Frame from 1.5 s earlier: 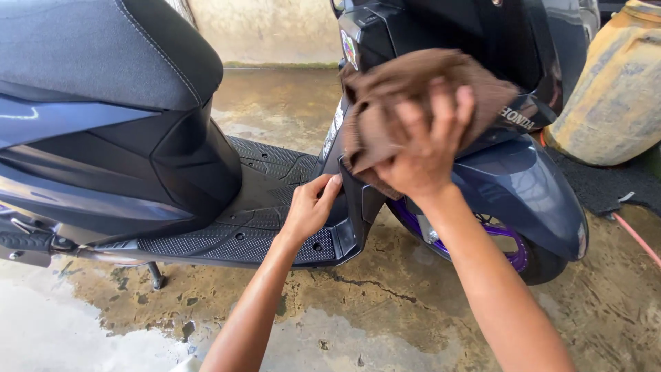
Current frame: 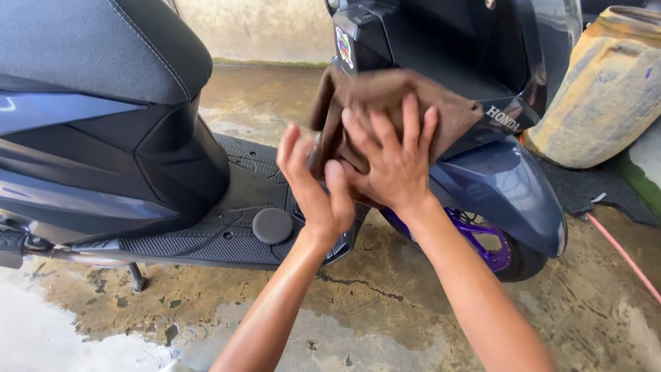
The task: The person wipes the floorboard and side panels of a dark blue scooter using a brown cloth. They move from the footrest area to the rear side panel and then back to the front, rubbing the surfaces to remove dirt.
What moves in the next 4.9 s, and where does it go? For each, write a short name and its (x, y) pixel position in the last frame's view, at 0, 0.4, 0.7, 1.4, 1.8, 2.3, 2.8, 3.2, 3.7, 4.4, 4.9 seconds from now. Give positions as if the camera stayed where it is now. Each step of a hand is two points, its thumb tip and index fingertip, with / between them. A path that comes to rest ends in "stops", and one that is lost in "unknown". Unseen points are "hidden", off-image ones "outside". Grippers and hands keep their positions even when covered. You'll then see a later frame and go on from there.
brown cloth: (393, 122) (414, 103) (391, 133) (375, 68) (416, 95) (340, 101) (424, 90) (367, 66) (393, 142) (375, 136) (455, 130)
left hand: (335, 163)/(313, 135) (435, 153)/(426, 101) (375, 131)/(365, 142) (347, 19)/(351, 12) (448, 112)/(359, 62) (335, 88)/(327, 82) (455, 127)/(460, 78) (386, 92)/(372, 38) (387, 165)/(366, 148) (392, 166)/(351, 145) (456, 179)/(493, 145)
right hand: (343, 159)/(345, 117) (397, 149)/(408, 107) (433, 167)/(453, 129) (440, 144)/(462, 106) (429, 153)/(470, 109) (432, 147)/(450, 104) (440, 150)/(465, 115) (454, 149)/(465, 125) (477, 154)/(496, 118) (478, 151)/(493, 119) (489, 162)/(519, 131)

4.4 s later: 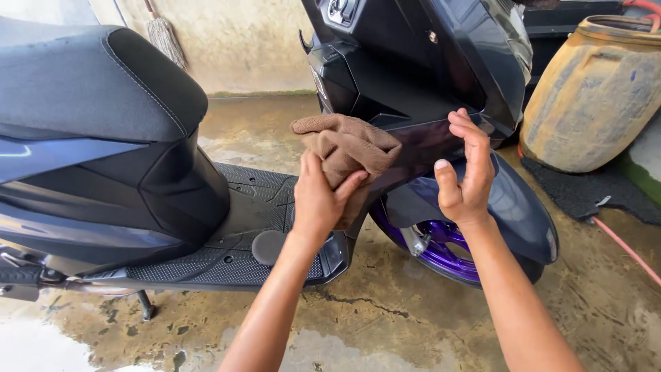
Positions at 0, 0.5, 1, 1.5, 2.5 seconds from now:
brown cloth: (348, 150) (429, 140) (347, 181) (403, 155) (394, 175)
left hand: (366, 177)/(327, 159) (434, 187)/(465, 152) (355, 224)/(366, 191) (373, 196)/(392, 173) (319, 168)/(329, 145)
right hand: (441, 159)/(451, 128) (448, 168)/(473, 138) (348, 234)/(344, 202) (362, 212)/(370, 166) (353, 186)/(383, 170)

